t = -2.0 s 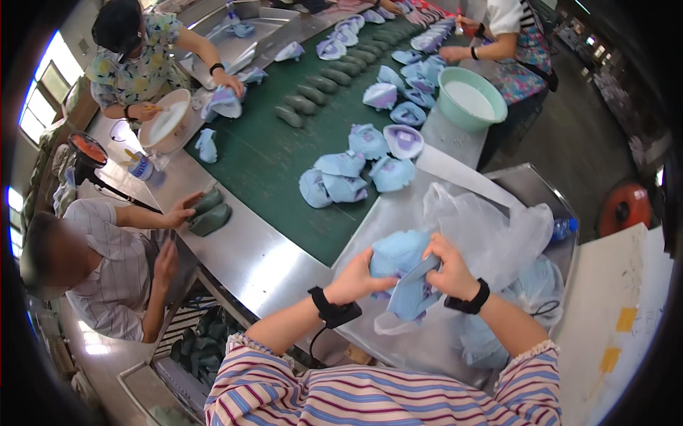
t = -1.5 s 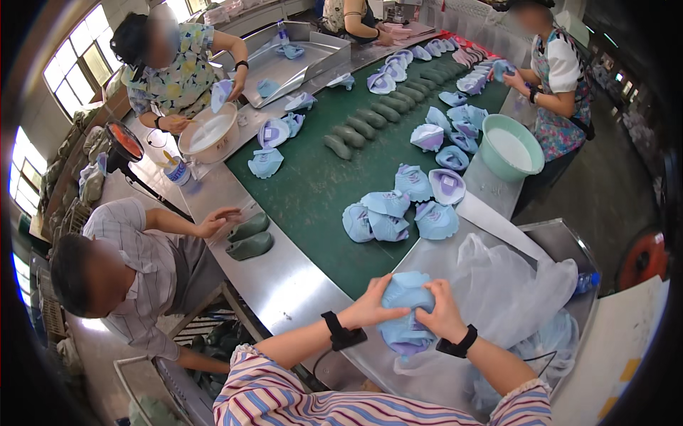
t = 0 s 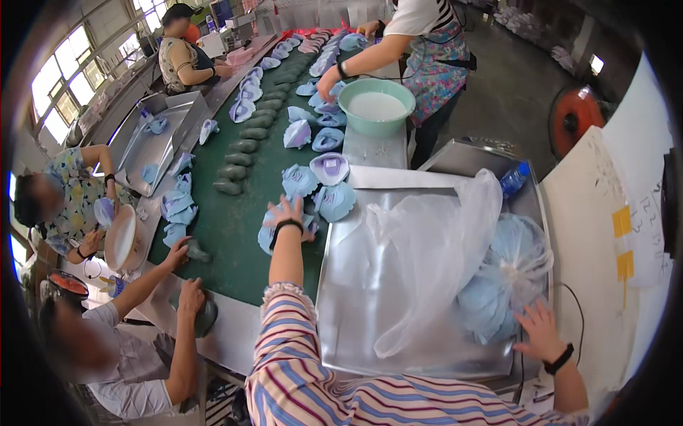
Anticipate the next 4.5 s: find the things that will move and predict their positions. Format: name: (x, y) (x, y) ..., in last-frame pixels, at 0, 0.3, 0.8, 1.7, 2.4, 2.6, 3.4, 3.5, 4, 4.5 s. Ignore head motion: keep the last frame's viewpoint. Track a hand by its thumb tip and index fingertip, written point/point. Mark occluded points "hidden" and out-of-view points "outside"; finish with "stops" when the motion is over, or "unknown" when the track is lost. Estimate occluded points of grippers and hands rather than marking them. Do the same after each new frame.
empty translucent plastic bag: (438, 250) (438, 250) (440, 242) (583, 230) (555, 379) (544, 396) hidden hidden outside (595, 386)
small bunch of blue shoe uppers: (286, 229) (300, 213) (388, 317) (388, 317) (394, 270) (394, 225) (438, 270) stops
light blue shoe uppers with purple lining: hidden hidden (321, 162) (398, 168) (464, 209) stops
left hand: (308, 236)/(296, 194) (301, 235)/(296, 205) (353, 255)/(344, 218) (390, 213)/(384, 184) (387, 290)/(402, 266) (394, 251)/(397, 222) (519, 309)/(538, 286) (544, 360)/(564, 351) (583, 409)/(585, 411) outside
right hand: (517, 348)/(521, 314) (534, 308)/(538, 267) (463, 274)/(460, 274) (633, 220)/(634, 223) (585, 360)/(586, 356) (576, 378)/(578, 372) unknown

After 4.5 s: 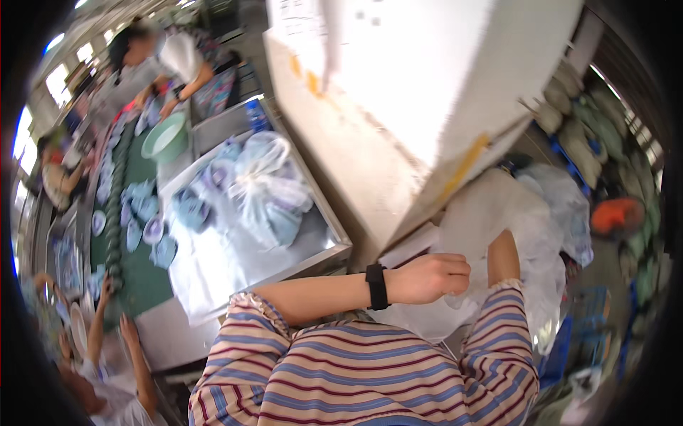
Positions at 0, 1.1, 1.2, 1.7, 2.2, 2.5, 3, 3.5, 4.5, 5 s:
empty translucent plastic bag: (502, 224) (600, 346) (580, 359) (511, 393) (516, 383) (481, 384) (569, 321) hidden hidden hidden
plastic bag stuffed with white pieces: (499, 224) (499, 224) (499, 224) (502, 205) (518, 210) (518, 210) (518, 210) (518, 210) (650, 245) (595, 382)
loose translucent plastic bag: (529, 310) (529, 310) (529, 310) (529, 310) (529, 310) (543, 299) (553, 316) (543, 319) (551, 333) (551, 333)
left hand: (449, 293)/(454, 288) (458, 240)/(478, 226) (475, 246)/(515, 224) (524, 151)/(524, 144) (536, 317)/(564, 313) (587, 256)/(582, 250) (578, 311)/(578, 305) (535, 366)/(558, 341) unknown
right hand: (489, 247)/(493, 229) (580, 365)/(584, 354) (562, 369)/(567, 359) (538, 413)/(546, 402) (515, 383)/(550, 361) (489, 386)/(495, 380) (554, 301)/(558, 292) (549, 300)/(554, 289) unknown

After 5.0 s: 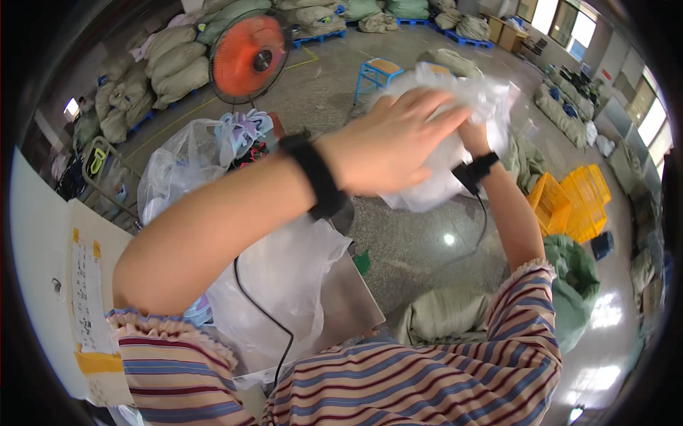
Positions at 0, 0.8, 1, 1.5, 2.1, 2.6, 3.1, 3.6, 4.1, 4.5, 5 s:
clear bag of blue shoe uppers: outside outside outside outside (159, 420) outside outside outside outside stops
plastic bag stuffed with white pieces: (443, 138) (407, 166) (407, 166) hidden hidden hidden hidden hidden hidden hidden hidden
left hand: (420, 167)/(462, 109) outside outside unknown
right hand: (455, 109)/(450, 99) (381, 82)/(383, 79) (257, 104)/(249, 90) outside (152, 425)/(145, 424) outside outside unknown

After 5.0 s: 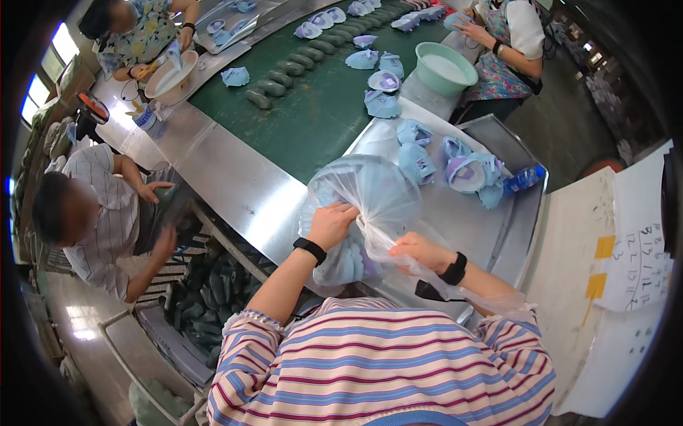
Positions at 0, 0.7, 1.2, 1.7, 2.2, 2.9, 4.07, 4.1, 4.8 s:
clear bag of blue shoe uppers: (360, 216) (353, 217) (357, 197) (365, 208) (344, 225) (354, 212) (355, 217) (354, 216) (357, 232)
left hand: (349, 218)/(352, 216) (338, 218)/(338, 217) (352, 208)/(358, 181) (262, 263)/(278, 250) (349, 288)/(352, 280) (302, 253)/(298, 222) (290, 245)/(302, 230) (291, 251)/(303, 237) (255, 241)/(256, 235)
right hand: (392, 249)/(401, 262) (384, 194)/(388, 186) (403, 188)/(398, 175) (489, 168)/(479, 162) (381, 241)/(372, 236) (432, 202)/(426, 192) (425, 217)/(415, 198) (426, 223)/(417, 203) (436, 238)/(433, 236)

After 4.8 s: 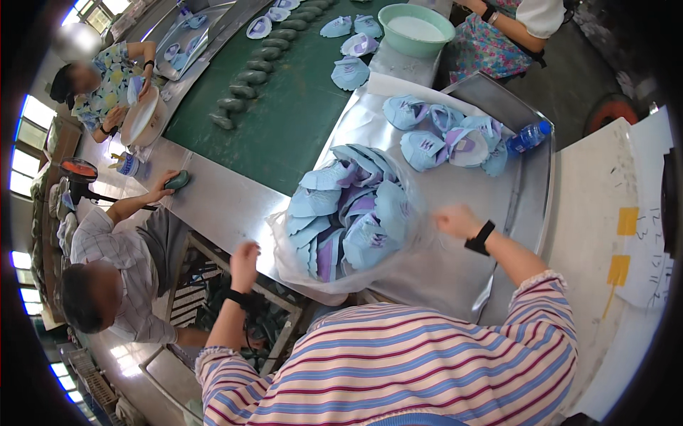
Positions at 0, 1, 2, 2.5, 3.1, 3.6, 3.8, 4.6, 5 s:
stack of blue and purple shoe uppers: (357, 168) (341, 190) (500, 133) (359, 142) (311, 143) (299, 121) (341, 117) (285, 138) (203, 131)
blue shoe upper with purple tongue: hidden hidden hidden hidden hidden (342, 199) (407, 168) (345, 145) (345, 145)
left hand: (261, 254)/(262, 247) (304, 208)/(319, 177) (407, 154)/(431, 126) (345, 160)/(350, 140) (273, 160)/(306, 165) (269, 143)/(309, 137) (308, 129)/(337, 127) (281, 138)/(279, 130) (192, 136)/(191, 137)
right hand: (440, 216)/(436, 214) (375, 189)/(358, 166) (527, 152)/(525, 128) (419, 164)/(420, 115) (384, 199)/(370, 129) (364, 198)/(364, 203) (414, 184)/(432, 153) (374, 216)/(364, 179) (370, 234)/(355, 188)

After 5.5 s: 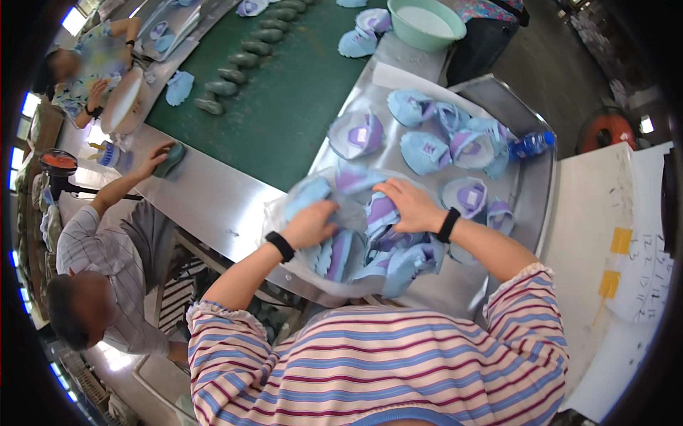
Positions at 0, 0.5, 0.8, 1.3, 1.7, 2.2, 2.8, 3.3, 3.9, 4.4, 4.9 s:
stack of blue laced shoe uppers: (357, 197) (406, 253) (385, 253) (280, 186) (251, 176) (214, 161) (207, 153) (248, 135) (181, 82) (192, 86) (192, 86)
blue shoe upper with purple laces: hidden hidden hidden (405, 220) (348, 97) (325, 87) stops
blue shoe upper with purple laces: hidden hidden hidden hidden hidden (330, 148) (336, 94) (326, 103) (318, 85) stops
left hand: (335, 231)/(337, 210) (340, 215)/(380, 219) (342, 191)/(366, 192) (277, 184)/(256, 168) (240, 174)/(239, 166) (208, 167)/(217, 175) (209, 162)/(211, 150) (259, 137)/(254, 127) (190, 92)/(193, 96) (338, 251)/(341, 209) (323, 263)/(307, 220)
right hand: (394, 223)/(377, 191) (416, 263)/(418, 236) (406, 259)/(399, 251) (416, 186)/(400, 189) (358, 87)/(370, 76) (325, 163)/(313, 129) (324, 112)/(295, 100) (313, 121)/(325, 92) (349, 167)/(347, 130) (420, 221)/(415, 202) (365, 247)/(317, 231)

